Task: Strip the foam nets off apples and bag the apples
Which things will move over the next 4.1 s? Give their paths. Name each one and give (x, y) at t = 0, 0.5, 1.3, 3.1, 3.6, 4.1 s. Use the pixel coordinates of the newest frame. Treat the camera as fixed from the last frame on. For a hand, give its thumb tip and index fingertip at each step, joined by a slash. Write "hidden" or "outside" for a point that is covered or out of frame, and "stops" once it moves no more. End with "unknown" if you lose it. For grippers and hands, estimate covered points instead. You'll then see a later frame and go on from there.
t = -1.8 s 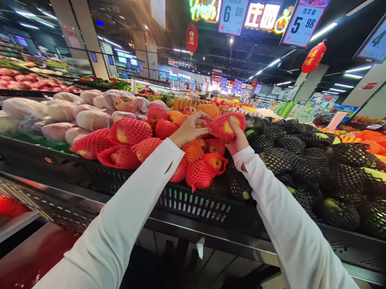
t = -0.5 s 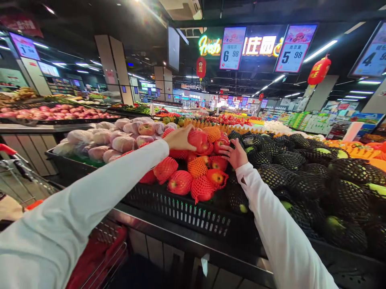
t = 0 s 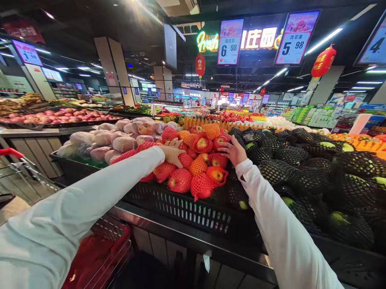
left hand: (181, 170)/(186, 156) (202, 151)/(202, 146) (207, 160)/(203, 145) unknown
right hand: (231, 134)/(227, 137) (221, 142)/(222, 140) (209, 168)/(208, 160) (219, 165)/(213, 153) (217, 164)/(217, 149) (218, 164)/(214, 152)

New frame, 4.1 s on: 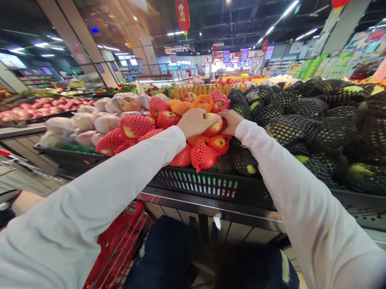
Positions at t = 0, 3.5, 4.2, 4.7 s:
red foam net: hidden (241, 47) (216, 100) (219, 103)
left hand: (220, 118)/(207, 124) (224, 69)/(227, 56) (206, 102)/(210, 99) (218, 100)/(211, 99)
right hand: (219, 133)/(213, 120) (205, 129)/(207, 113) (221, 97)/(221, 99) (222, 104)/(226, 98)

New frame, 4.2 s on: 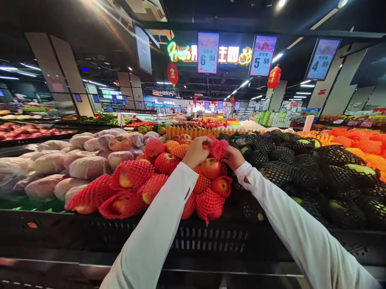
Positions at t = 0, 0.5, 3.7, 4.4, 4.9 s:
red-yellow apple: (210, 168) (210, 168) (212, 167) (219, 150) (221, 149)
red foam net: (217, 148) (221, 151) (211, 164) (217, 148) (221, 147)
left hand: (208, 149)/(212, 147) (223, 150)/(215, 149) (201, 161)/(204, 164) (203, 140)/(201, 134) (224, 156)/(220, 143)
right hand: (222, 146)/(220, 146) (222, 151)/(224, 146) (207, 171)/(213, 161) (218, 151)/(227, 147) (222, 147)/(222, 145)

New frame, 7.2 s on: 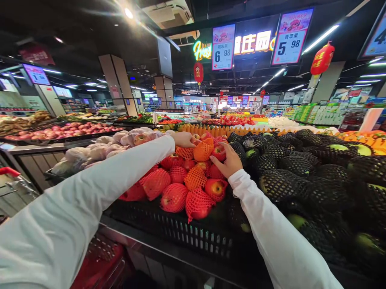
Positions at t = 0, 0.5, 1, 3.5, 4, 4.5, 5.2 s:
left hand: (196, 145)/(191, 145) (187, 166)/(190, 161) (189, 169)/(191, 158) unknown
right hand: (211, 157)/(216, 144) (215, 156)/(218, 143) (214, 156)/(215, 147) (203, 175)/(207, 163) (205, 163)/(210, 151) (221, 145)/(216, 151) (215, 155)/(216, 154)

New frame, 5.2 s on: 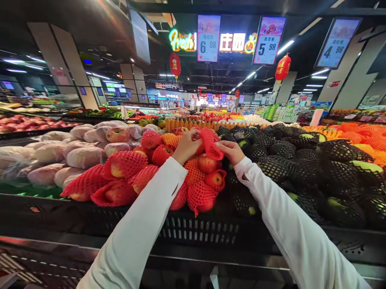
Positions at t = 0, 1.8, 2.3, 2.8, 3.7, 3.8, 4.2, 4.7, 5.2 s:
red apple: (208, 163) (207, 163) (208, 162) (207, 160) (208, 162) (208, 162) (214, 148) (198, 132) (184, 149)
red foam net: (209, 142) (207, 158) (208, 161) (207, 159) (208, 161) (208, 161) (215, 146) (198, 131) (184, 149)
right hand: (216, 145)/(214, 145) (212, 149)/(215, 148) (212, 152)/(214, 147) (206, 159)/(208, 151) (204, 169)/(209, 151) (204, 172)/(208, 149) (212, 147)/(221, 138) (205, 160)/(221, 123) (209, 150)/(224, 122)

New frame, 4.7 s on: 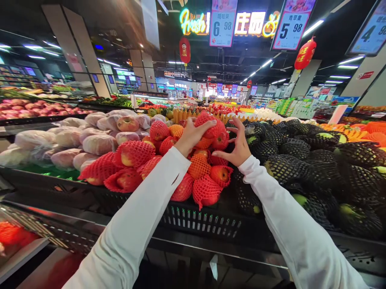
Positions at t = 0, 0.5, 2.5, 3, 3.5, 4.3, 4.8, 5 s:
red apple: (206, 125) (191, 142) (191, 149) stops
red foam net: (206, 124) (191, 142) (191, 149) stops
orange foam net: hidden hidden hidden hidden (75, 183) (239, 130) (235, 134) (235, 138)
red apple: hidden hidden hidden hidden hidden hidden (193, 125) (196, 116)
left hand: (214, 122)/(203, 118) (193, 155)/(192, 133) unknown
right hand: (212, 155)/(232, 117) (217, 145)/(235, 116) (218, 148)/(220, 137) (218, 148)/(219, 137) (221, 143)/(216, 144) (248, 128)/(248, 124) (246, 128)/(245, 131) (246, 129)/(245, 134)

